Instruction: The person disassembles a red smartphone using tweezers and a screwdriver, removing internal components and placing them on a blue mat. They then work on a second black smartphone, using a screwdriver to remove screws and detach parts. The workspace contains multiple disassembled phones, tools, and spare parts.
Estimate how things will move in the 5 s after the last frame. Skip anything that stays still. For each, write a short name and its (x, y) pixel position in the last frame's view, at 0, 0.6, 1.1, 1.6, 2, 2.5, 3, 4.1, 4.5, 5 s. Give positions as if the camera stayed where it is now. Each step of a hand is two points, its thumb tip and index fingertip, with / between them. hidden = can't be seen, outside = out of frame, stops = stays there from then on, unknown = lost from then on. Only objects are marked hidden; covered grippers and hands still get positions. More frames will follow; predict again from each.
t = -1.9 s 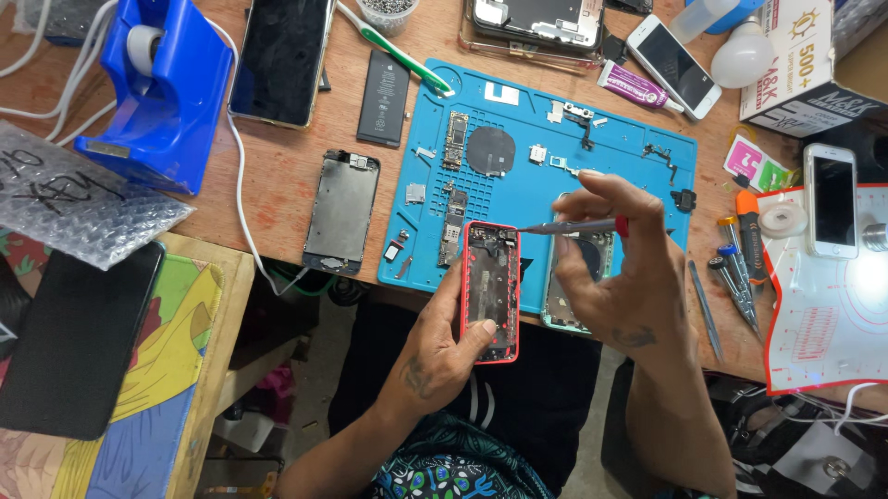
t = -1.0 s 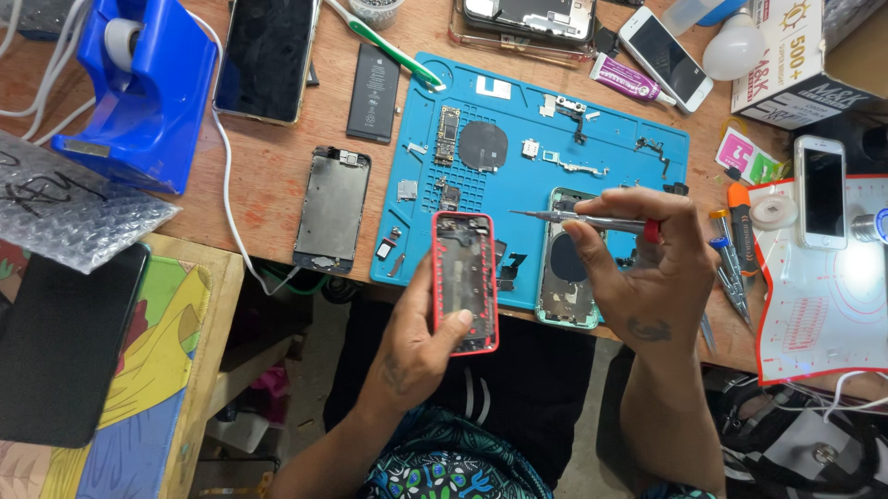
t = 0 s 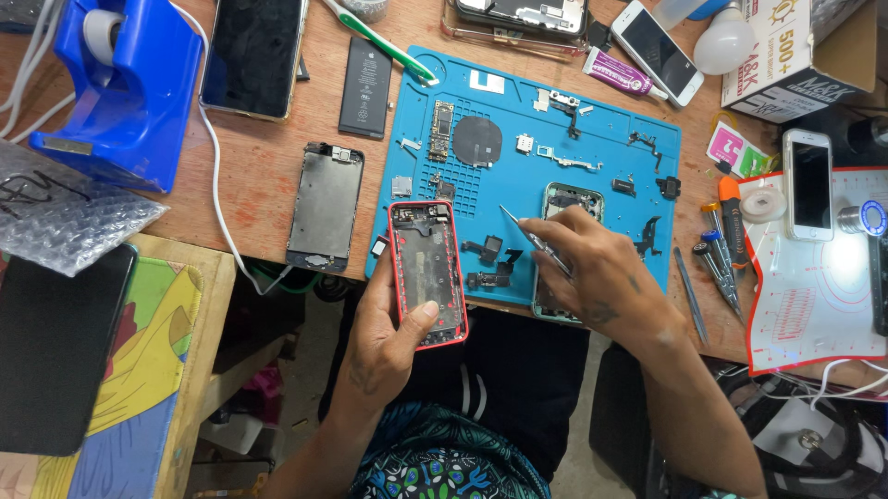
red phone housing: (427, 274) (428, 273) (435, 275) (453, 283) (467, 292) (470, 290) (469, 289) (464, 288) (438, 282) (430, 234)
silver screwdriver with red cap: (541, 245) (529, 228) (518, 214) (550, 204) (511, 238) (502, 246) (509, 243) (519, 242) (511, 213) (499, 214)
left hand: (431, 308)/(427, 240) (431, 305)/(424, 234) (437, 306)/(430, 236) (455, 316)/(451, 246) (468, 325)/(460, 254) (471, 322)/(463, 248) (470, 324)/(463, 248) (466, 321)/(460, 250) (440, 315)/(437, 250) (433, 267)/(432, 199)
right hand: (534, 257)/(522, 224) (531, 244)/(503, 202) (530, 229)/(500, 190) (537, 213)/(532, 194) (501, 243)/(494, 222) (503, 241)/(492, 219) (506, 238)/(493, 218) (508, 230)/(510, 214) (505, 214)/(502, 198) (503, 215)/(491, 199)

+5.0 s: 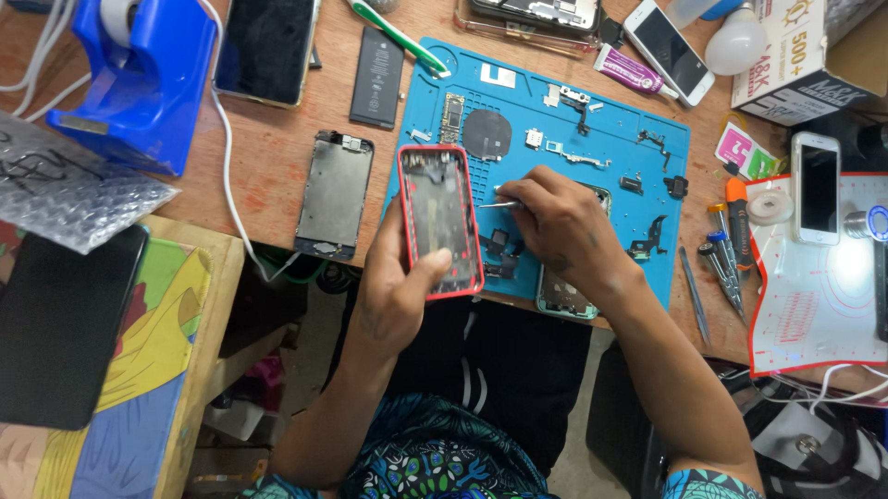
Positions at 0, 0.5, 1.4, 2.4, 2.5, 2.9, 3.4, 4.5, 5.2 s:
red phone housing: (440, 222) (439, 136) (445, 142) (407, 205) (404, 206) (404, 209) (401, 212) (398, 216) (398, 219)
silver screwdriver with red cap: (508, 205) (530, 314) (443, 334) (515, 185) (508, 186) (534, 177) (538, 170) (524, 174) (510, 178)
small phone camera module: hidden hidden hidden (498, 195) (499, 191) (504, 187) (510, 181) hidden hidden
left hand: (443, 254)/(443, 188) (444, 176)/(440, 98) (448, 186)/(442, 102) (416, 244)/(403, 163) (412, 245)/(399, 165) (411, 249)/(400, 173) (408, 252)/(400, 176) stops
right hand: (511, 207)/(500, 190) (485, 308)/(491, 300) (399, 358)/(416, 356) (498, 214)/(498, 175) (499, 210)/(496, 180) (521, 189)/(513, 177) (517, 180)/(514, 171) (510, 184)/(508, 180) (502, 186)/(492, 178)

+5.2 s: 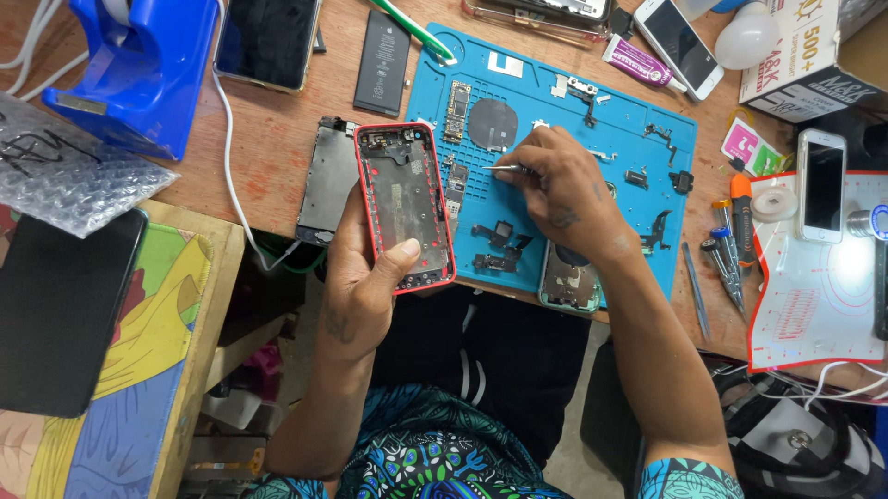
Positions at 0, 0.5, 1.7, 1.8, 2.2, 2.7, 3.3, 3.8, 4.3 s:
silver screwdriver with red cap: (518, 169) (533, 167) (532, 149) (532, 149) (540, 160) (544, 155) (507, 172) (532, 170) (537, 179)
right hand: (509, 176)/(499, 168) (517, 173)/(506, 164) (543, 157)/(520, 124) (544, 159)/(521, 126) (546, 164)/(523, 142) (529, 160)/(527, 151) (519, 178)/(508, 169) (522, 176)/(505, 166) (521, 186)/(516, 174)

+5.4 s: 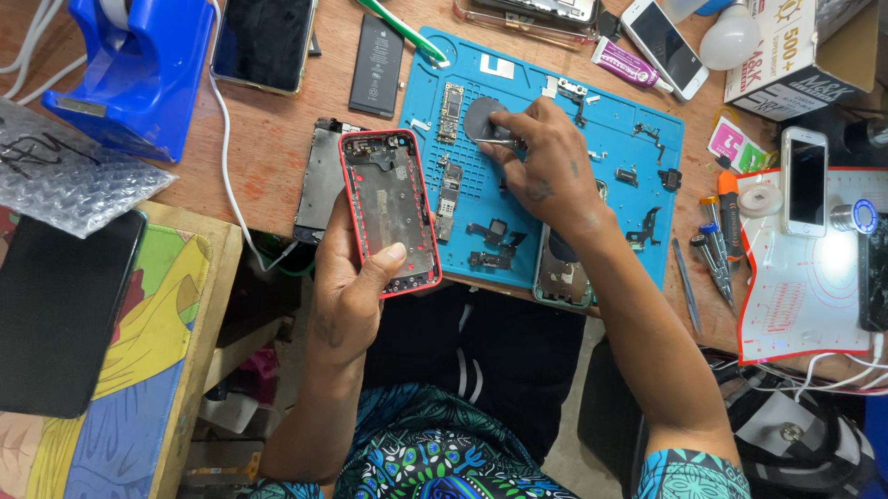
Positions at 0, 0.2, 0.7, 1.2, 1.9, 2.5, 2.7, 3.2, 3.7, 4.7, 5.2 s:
red phone housing: (390, 213) (393, 214) (438, 240) (464, 284) (458, 289) (458, 297) (462, 302) (469, 304) (493, 300) (506, 288) (495, 200)
silver screwdriver with red cap: (504, 143) (505, 143) (557, 170) (537, 224) (582, 245) (566, 280) (568, 281) (602, 288) (601, 309) (728, 302) (723, 296)
left hand: (398, 251)/(390, 177) (401, 251)/(395, 177) (441, 273)/(442, 203) (463, 318)/(444, 228) (413, 282)/(460, 249) (420, 300)/(473, 272) (418, 296)/(477, 278) (429, 294)/(483, 272) (461, 289)/(500, 262) (480, 276)/(499, 248) (469, 192)/(481, 164)
right hand: (485, 146)/(492, 116) (490, 148)/(491, 121) (555, 177)/(552, 155) (504, 235)/(510, 208) (575, 258)/(596, 239) (563, 290)/(577, 278) (566, 289)/(582, 277) (601, 298)/(615, 295) (603, 336)/(618, 332) (704, 323)/(721, 310) (697, 298)/(710, 287)

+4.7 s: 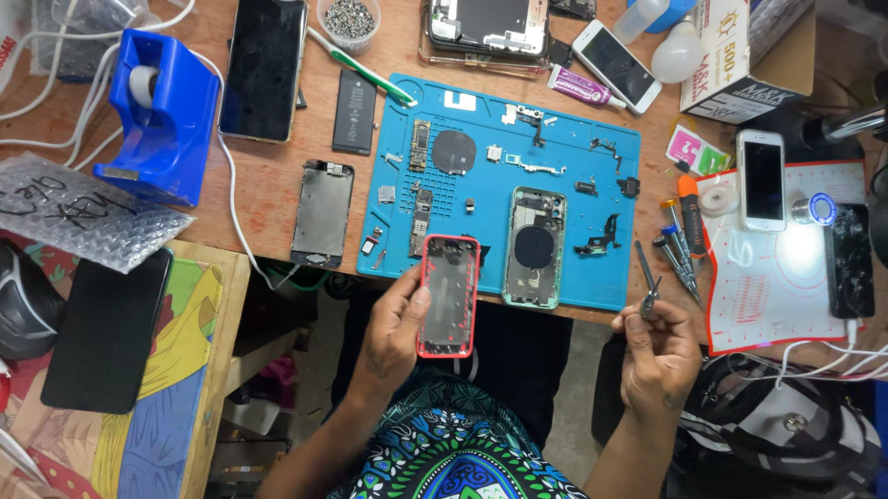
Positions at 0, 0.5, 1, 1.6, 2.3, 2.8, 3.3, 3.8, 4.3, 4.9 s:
red phone housing: (448, 297) (423, 235) (433, 252) (327, 219) (275, 203) (270, 195) (279, 199) stops
silver screwdriver with red cap: (651, 299) (650, 294) (599, 287) (623, 297) (622, 294) (629, 288) (629, 292) (627, 294) (619, 293) (621, 303)
left hand: (425, 289)/(445, 264) (405, 224)/(421, 199) (422, 243)/(430, 207) (314, 214)/(303, 177) (250, 192)/(245, 160) (256, 194)/(244, 153) (273, 198)/(256, 171) (261, 197)/(253, 177) (324, 238)/(323, 227) (426, 265)/(426, 257)
right hand: (632, 318)/(646, 307) (629, 297)/(640, 287) (582, 277)/(588, 278) (602, 283)/(609, 286) (602, 280)/(608, 283) (610, 274)/(615, 279) (610, 274)/(615, 277) (609, 277)/(613, 282) (603, 277)/(610, 279) (606, 286)/(615, 285)

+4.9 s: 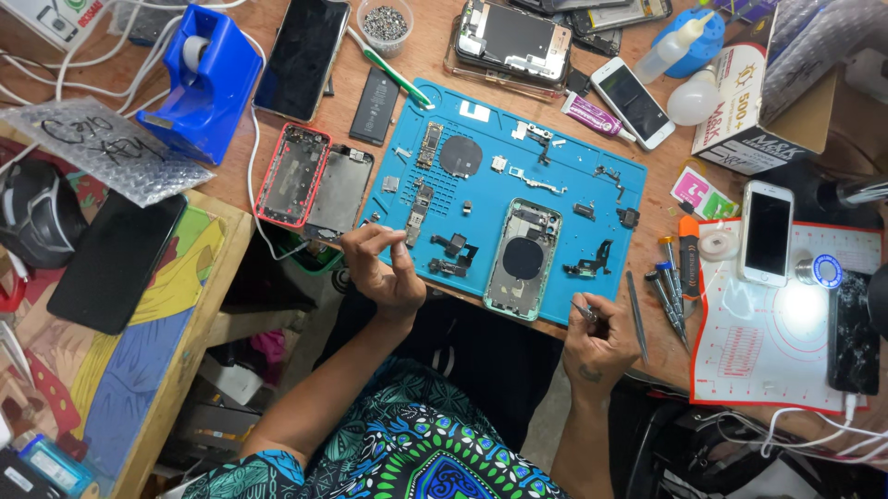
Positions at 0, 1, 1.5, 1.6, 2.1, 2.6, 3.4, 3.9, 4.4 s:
silver screwdriver with red cap: (588, 316) (595, 322) (591, 302) (585, 301) (561, 296) (580, 288) (577, 280) (584, 281) (587, 284)
left hand: (400, 240)/(401, 233) (405, 260)/(399, 243) (407, 243)/(403, 231) (406, 242)/(404, 230) (397, 238)/(394, 230) stops
right hand: (576, 298)/(586, 298) (585, 315)/(598, 306) (578, 297)/(595, 290) (573, 296)/(591, 286) (551, 296)/(566, 290) (565, 285)/(581, 283) (565, 281)/(580, 281) (570, 282)/(593, 271) (575, 285)/(592, 281)

